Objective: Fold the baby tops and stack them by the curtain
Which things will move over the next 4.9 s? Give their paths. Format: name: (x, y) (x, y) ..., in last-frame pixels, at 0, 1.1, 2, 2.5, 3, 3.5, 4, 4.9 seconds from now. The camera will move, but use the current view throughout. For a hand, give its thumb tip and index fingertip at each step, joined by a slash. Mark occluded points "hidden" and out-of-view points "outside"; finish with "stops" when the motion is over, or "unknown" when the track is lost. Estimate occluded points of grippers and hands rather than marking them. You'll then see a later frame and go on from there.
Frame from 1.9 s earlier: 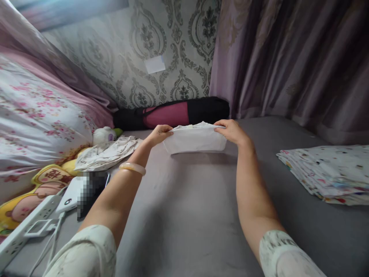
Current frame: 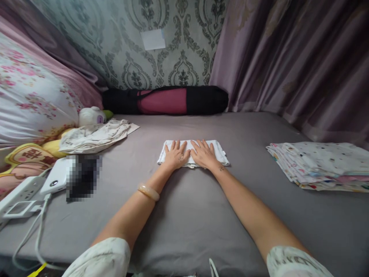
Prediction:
left hand: (190, 150)/(186, 142) (179, 148)/(174, 141) (175, 148)/(174, 142) (172, 146)/(172, 141) (161, 140)/(164, 139) (157, 139)/(162, 140) (154, 138)/(159, 138) (186, 151)/(184, 144)
right hand: (192, 150)/(192, 142) (204, 147)/(208, 141) (193, 150)/(194, 142) (185, 151)/(186, 143) (178, 150)/(179, 142) (169, 151)/(170, 142) (161, 152)/(164, 142) (189, 149)/(189, 141)

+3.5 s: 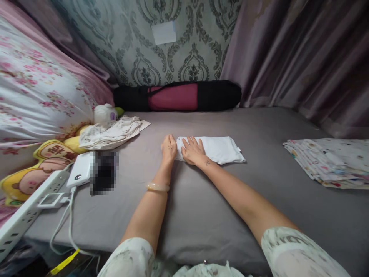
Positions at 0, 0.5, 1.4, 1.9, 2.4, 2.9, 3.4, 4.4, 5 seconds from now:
plain white folded baby top: (205, 149) (205, 149) (205, 149) (205, 149) (205, 149) (206, 150) (204, 151) (257, 138) (366, 142)
left hand: (171, 136)/(175, 137) (168, 135)/(171, 135) (200, 148)/(197, 141) (198, 147)/(192, 140) (191, 145)/(183, 139) (184, 144)/(176, 143) (183, 148)/(177, 151) (244, 123)/(233, 124) (341, 131)/(333, 134)
right hand: (182, 148)/(183, 139) (175, 149)/(177, 139) (203, 146)/(202, 138) (210, 143)/(215, 137) (218, 143)/(222, 138) (231, 140)/(232, 139) (231, 144)/(234, 145) (303, 138)/(300, 135) outside

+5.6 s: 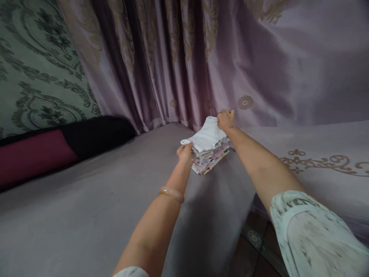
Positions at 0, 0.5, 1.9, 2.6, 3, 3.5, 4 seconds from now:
plain white folded baby top: (206, 137) (204, 140) (185, 157) stops
left hand: (193, 143)/(191, 146) (193, 150)/(190, 154) (146, 177)/(143, 178) (49, 235)/(43, 231) (37, 240)/(44, 231) outside unknown
right hand: (220, 119)/(219, 118) (220, 126)/(220, 126) (190, 145)/(192, 141) (131, 194)/(132, 184) (45, 263)/(58, 237) (44, 261)/(53, 236) (45, 260)/(52, 237)

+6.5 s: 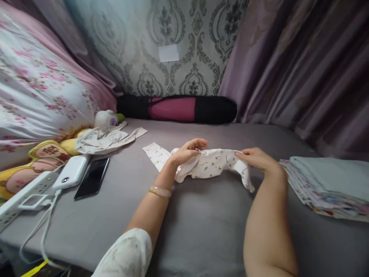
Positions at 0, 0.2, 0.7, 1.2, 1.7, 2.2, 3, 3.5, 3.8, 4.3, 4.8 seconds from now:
patterned long-sleeved baby top: (210, 162) (209, 164) (203, 164) (204, 155) (205, 157) (205, 158) (204, 158) (200, 155) (199, 165) (207, 136) (209, 138)
left hand: (198, 156)/(207, 145) (201, 157)/(206, 150) (207, 148)/(203, 148) (189, 140)/(188, 140) (185, 146)/(185, 148) (186, 150)/(186, 149) (183, 141)/(181, 142) (173, 121)/(175, 125) (176, 104)/(173, 106) (183, 101)/(181, 107) (182, 100)/(182, 105)
right hand: (234, 153)/(239, 160) (232, 158)/(235, 163) (204, 150)/(201, 148) (216, 142)/(218, 144) (218, 142)/(221, 145) (219, 143)/(221, 147) (222, 151)/(225, 152) (239, 130)/(239, 128) (240, 114)/(242, 112) (245, 102)/(247, 104) (241, 99)/(241, 108)

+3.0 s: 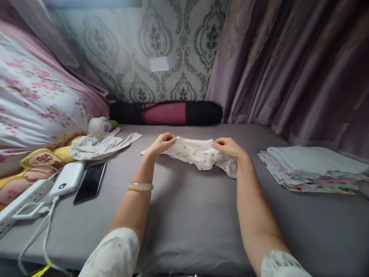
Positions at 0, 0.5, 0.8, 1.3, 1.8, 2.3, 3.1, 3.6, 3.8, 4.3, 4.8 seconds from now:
patterned long-sleeved baby top: (197, 153) (193, 145) (193, 153) (198, 131) (199, 134) (199, 144) (190, 168) (190, 162) (189, 162) (189, 161) (189, 158)
left hand: (178, 140)/(176, 142) (170, 120)/(171, 125) (171, 107)/(169, 110) (177, 105)/(175, 110) (175, 104)/(176, 108) (164, 106)/(166, 108) (176, 141)/(175, 142) (177, 138)/(176, 139) (179, 138)/(176, 141) (179, 138)/(177, 135) (205, 146)/(209, 145)
right hand: (212, 146)/(214, 147) (222, 125)/(222, 125) (221, 113)/(223, 112) (224, 104)/(227, 106) (223, 102)/(223, 109) (234, 108)/(232, 116) (206, 144)/(208, 144) (204, 139)/(204, 141) (202, 138)/(203, 140) (208, 137)/(210, 143) (228, 157)/(233, 158)

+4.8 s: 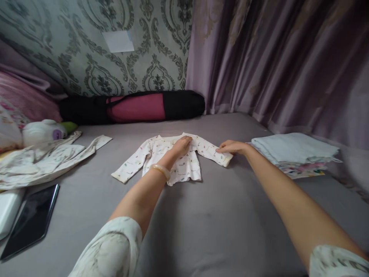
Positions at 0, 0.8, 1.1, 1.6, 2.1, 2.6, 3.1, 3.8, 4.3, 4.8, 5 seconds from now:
left hand: (189, 143)/(193, 140) (199, 146)/(197, 138) (201, 147)/(197, 139) (195, 150)/(196, 139) (161, 143)/(159, 138) (131, 164)/(124, 165) (126, 169)/(123, 166) (105, 150)/(109, 142) (107, 153)/(106, 151) (122, 159)/(122, 161) (143, 170)/(139, 177)
right hand: (213, 153)/(219, 153) (228, 150)/(225, 147) (232, 152)/(228, 149) (191, 138)/(192, 134) (187, 141)/(190, 137) (176, 142)/(183, 135) (154, 143)/(151, 139) (144, 146)/(149, 140) (142, 147)/(148, 139) (198, 150)/(194, 153) (200, 163)/(201, 168)

